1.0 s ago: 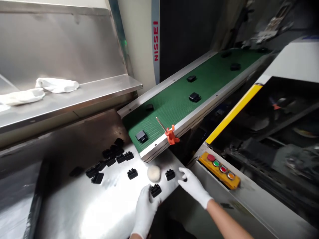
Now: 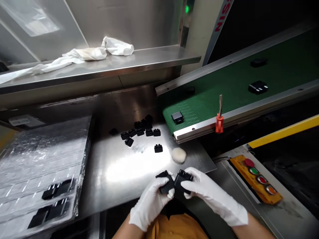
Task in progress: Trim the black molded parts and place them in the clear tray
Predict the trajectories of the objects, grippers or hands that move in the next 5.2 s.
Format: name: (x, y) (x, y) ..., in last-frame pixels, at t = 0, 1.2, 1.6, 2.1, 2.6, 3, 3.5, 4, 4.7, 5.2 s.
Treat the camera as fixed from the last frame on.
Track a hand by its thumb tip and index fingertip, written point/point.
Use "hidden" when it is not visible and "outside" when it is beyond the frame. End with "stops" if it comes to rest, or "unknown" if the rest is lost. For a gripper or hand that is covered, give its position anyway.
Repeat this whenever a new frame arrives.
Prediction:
black molded plastic part: (165, 182) (160, 195) (162, 194) (163, 192) (161, 193) (166, 198) (165, 195) (162, 194) (164, 194) (163, 198)
black molded plastic part: (183, 182) (175, 186) (177, 185) (177, 188) (172, 189) (173, 188) (177, 187) (181, 192) (182, 196) (177, 198)
left hand: (168, 179)/(170, 176) (159, 186)/(169, 185) (159, 178)/(174, 183) (157, 180)/(171, 182) (169, 194)/(175, 186) (176, 206)/(176, 186) (166, 196)/(170, 188) (166, 202)/(165, 190) (161, 201)/(160, 188) (162, 201)/(162, 190)
right hand: (181, 182)/(181, 179) (176, 200)/(169, 174) (176, 184)/(174, 172) (180, 188)/(176, 177) (178, 192)/(174, 183) (170, 193)/(171, 186) (176, 192)/(178, 185) (187, 198)/(185, 189) (189, 201)/(186, 193) (176, 200)/(179, 191)

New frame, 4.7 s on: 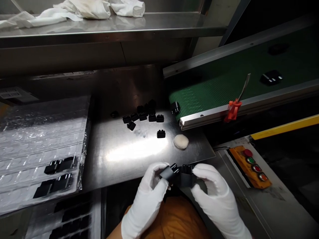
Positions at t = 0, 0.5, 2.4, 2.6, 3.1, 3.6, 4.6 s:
black molded plastic part: (170, 174) (169, 177) hidden (139, 158) (143, 168) (146, 174) (147, 173)
black molded plastic part: (187, 177) (183, 178) (161, 163) (160, 165) (160, 169) (162, 175) (161, 171)
right hand: (194, 181)/(193, 173) (181, 180)/(187, 171) (258, 153)/(239, 146) (200, 157)/(196, 152) (163, 171)/(165, 170) (166, 177)/(166, 174) (164, 176)/(165, 175)

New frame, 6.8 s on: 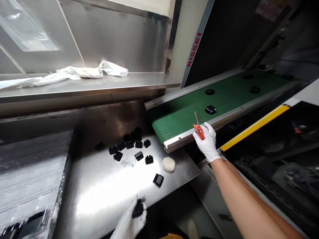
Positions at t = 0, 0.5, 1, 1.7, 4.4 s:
black molded plastic part: (138, 209) hidden hidden outside outside
orange-handled trimming tool: (199, 128) (164, 193) (143, 226) (149, 238) outside
right hand: (195, 133)/(198, 126) (165, 204)/(164, 203) (155, 234)/(155, 232) (169, 238)/(165, 237) outside

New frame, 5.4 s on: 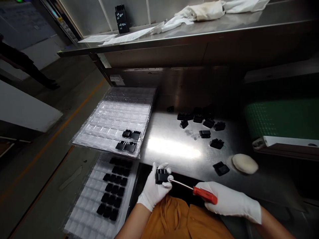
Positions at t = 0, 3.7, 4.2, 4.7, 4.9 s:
black molded plastic part: (161, 176) hidden (183, 107) stops
orange-handled trimming tool: (196, 191) hidden hidden (192, 177) (189, 177)
black molded plastic part: hidden (186, 100) (188, 108) (175, 131) (167, 141)
left hand: (156, 163)/(165, 165) (188, 99)/(186, 98) (191, 97)/(200, 100) (169, 116)/(182, 123) (164, 127)/(171, 132)

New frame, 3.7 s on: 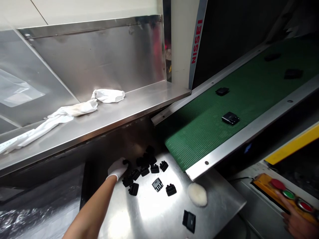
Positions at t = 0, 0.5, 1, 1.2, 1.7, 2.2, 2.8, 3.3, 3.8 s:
black molded plastic part: (127, 163) (120, 199) outside outside outside outside outside hidden outside
left hand: (128, 162)/(126, 161) (116, 184)/(130, 177) outside/(120, 231) outside outside outside outside outside outside

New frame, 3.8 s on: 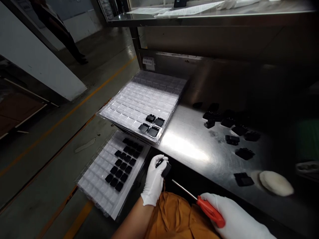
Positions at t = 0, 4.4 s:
orange-handled trimming tool: (200, 201) outside
right hand: (213, 213)/(209, 219) outside

